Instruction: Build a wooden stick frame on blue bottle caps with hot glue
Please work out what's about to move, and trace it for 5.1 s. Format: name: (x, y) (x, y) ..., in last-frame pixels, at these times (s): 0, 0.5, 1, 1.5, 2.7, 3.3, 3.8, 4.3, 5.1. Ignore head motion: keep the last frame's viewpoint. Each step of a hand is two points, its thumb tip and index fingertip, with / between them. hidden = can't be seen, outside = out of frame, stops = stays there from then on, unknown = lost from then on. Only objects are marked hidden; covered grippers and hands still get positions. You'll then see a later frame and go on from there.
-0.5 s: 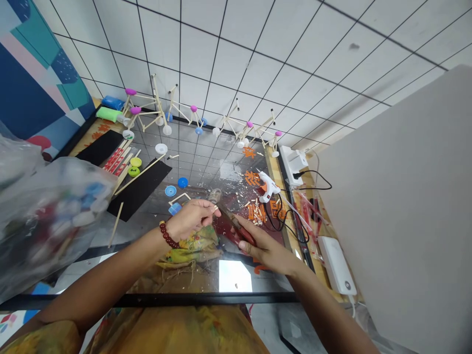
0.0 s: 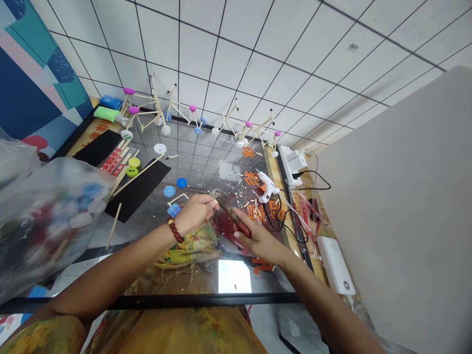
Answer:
red-handled pliers: (236, 220) (238, 201) (235, 211) (231, 216) (227, 205) stops
short wooden stick pieces: (215, 204) (209, 185) (204, 194) (203, 193) (215, 210) (217, 211) (214, 212) (218, 217) (217, 215)
blue and black utility knife: hidden hidden (305, 272) (305, 272) (302, 270) (301, 252) (242, 205) (237, 222) (242, 218)
left hand: (215, 203)/(218, 211) (217, 188)/(216, 192) (211, 188)/(214, 189) (209, 187)/(210, 186) (224, 203)/(223, 205) (225, 212)/(224, 215) (219, 212)/(218, 217) (224, 219)/(217, 232) (223, 216)/(220, 225)
right hand: (234, 233)/(227, 207) (245, 215)/(236, 192) (234, 223)/(237, 209) (230, 225)/(231, 210) (300, 257)/(305, 264) (294, 253)/(295, 254) (228, 206)/(231, 199) (221, 218)/(219, 220) (225, 217)/(225, 209)

